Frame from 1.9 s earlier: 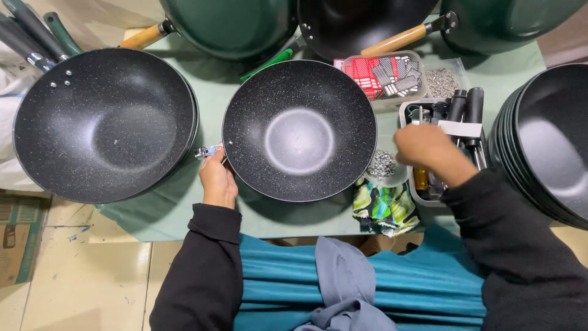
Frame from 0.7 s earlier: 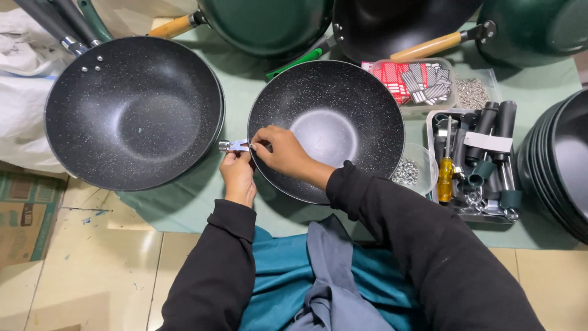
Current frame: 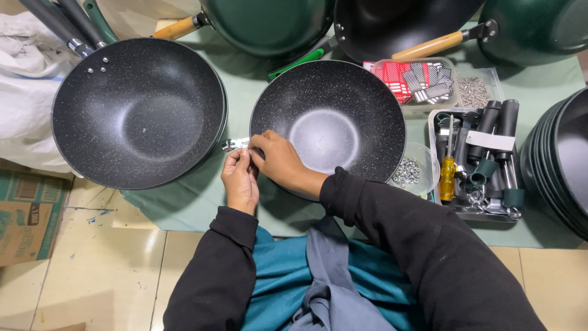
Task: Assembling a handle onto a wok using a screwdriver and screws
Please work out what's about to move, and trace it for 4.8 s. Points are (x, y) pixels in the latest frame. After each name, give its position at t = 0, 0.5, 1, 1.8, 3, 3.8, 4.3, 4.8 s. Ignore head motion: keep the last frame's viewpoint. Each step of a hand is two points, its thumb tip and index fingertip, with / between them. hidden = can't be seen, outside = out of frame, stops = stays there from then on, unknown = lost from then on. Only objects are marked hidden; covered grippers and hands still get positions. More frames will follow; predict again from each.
chrome handle bracket: (237, 143) (238, 146) (238, 144) (239, 142) (239, 140) (243, 145) (241, 148) (243, 155)
left hand: (244, 150)/(245, 151) (240, 149)/(242, 148) (242, 148)/(240, 147) (251, 142)/(247, 138) (249, 144)/(249, 141) (256, 153)/(253, 147) (263, 152)/(254, 141) (263, 152)/(254, 144)
right hand: (252, 153)/(251, 149) (257, 142)/(254, 134) (262, 138)/(257, 132) (260, 139)/(259, 135) (255, 162)/(259, 136) (272, 182)/(265, 143) stops

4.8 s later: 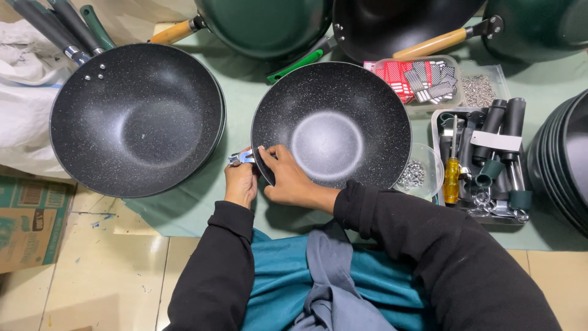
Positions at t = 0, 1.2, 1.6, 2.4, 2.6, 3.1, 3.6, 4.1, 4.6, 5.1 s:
right hand: (271, 187)/(261, 147) (271, 187)/(259, 148) (271, 187)/(259, 147) (270, 187)/(259, 147) (270, 186)/(259, 148) (271, 187)/(259, 148) (271, 187)/(260, 147) (271, 187)/(259, 147) (268, 187)/(258, 147) (259, 149)/(259, 148)

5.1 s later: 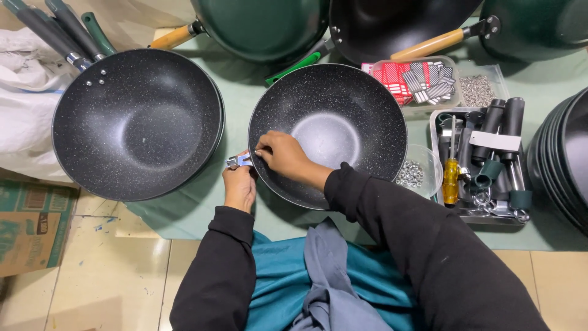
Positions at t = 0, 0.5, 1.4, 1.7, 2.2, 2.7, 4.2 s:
right hand: (258, 151)/(258, 150) (259, 148)/(261, 151) (259, 150)/(261, 150) (259, 150)/(260, 150) (259, 150)/(259, 149) (259, 188)/(259, 149) (261, 183)/(258, 147)

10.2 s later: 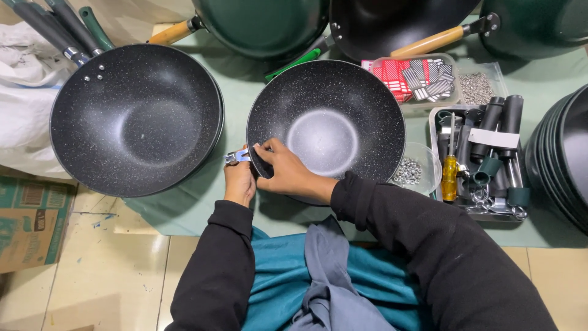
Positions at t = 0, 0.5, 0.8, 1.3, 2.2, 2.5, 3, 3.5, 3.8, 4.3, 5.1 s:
speckled black wok with green exterior: (325, 132) (326, 133) (325, 133) (325, 133) (311, 142) (296, 140) (339, 125) (352, 137) (348, 139) stops
chrome handle bracket: (237, 157) (237, 154) (237, 158) (237, 158) (222, 154) (218, 131) (388, 73) (428, 100) (421, 100) stops
left hand: (258, 150)/(252, 144) (256, 152)/(249, 145) (259, 151)/(249, 145) (257, 155)/(251, 144) (245, 150)/(235, 145) (229, 130)/(225, 131) (368, 64)/(361, 64) (410, 90)/(407, 90) (400, 88)/(400, 90) (406, 88)/(402, 86) (406, 87)/(398, 84)
right hand: (260, 182)/(254, 146) (260, 180)/(256, 145) (260, 181)/(255, 146) (266, 183)/(257, 145) (253, 182)/(242, 145) (249, 168)/(233, 134) (375, 113)/(375, 71) (418, 105)/(412, 111) (410, 107)/(406, 111) (407, 104)/(404, 108) (403, 106)/(399, 107)

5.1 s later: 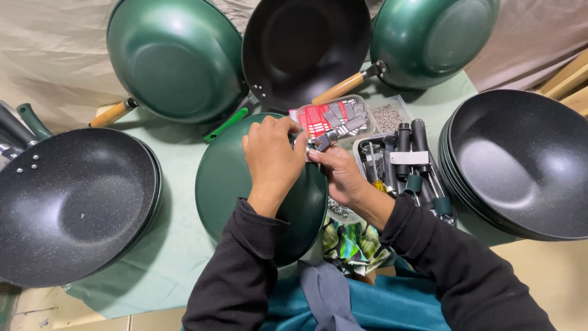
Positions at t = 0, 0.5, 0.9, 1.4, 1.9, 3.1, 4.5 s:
speckled black wok with green exterior: (262, 188) (261, 189) (261, 190) (261, 190) (261, 190) (260, 192) (225, 191)
chrome handle bracket: (318, 144) (318, 144) (318, 144) (317, 146) (316, 145) (317, 148) (224, 146)
left hand: (303, 137)/(296, 136) (301, 140)/(297, 140) (300, 140)/(297, 140) (296, 137)/(297, 138) (296, 136)/(295, 138) (300, 142)/(298, 142) (201, 139)/(201, 141)
right hand: (309, 152)/(307, 153) (309, 153)/(307, 156) (308, 151)/(305, 156) (308, 151)/(305, 154) (309, 153)/(307, 155) (308, 157)/(306, 159) (221, 203)/(218, 172)

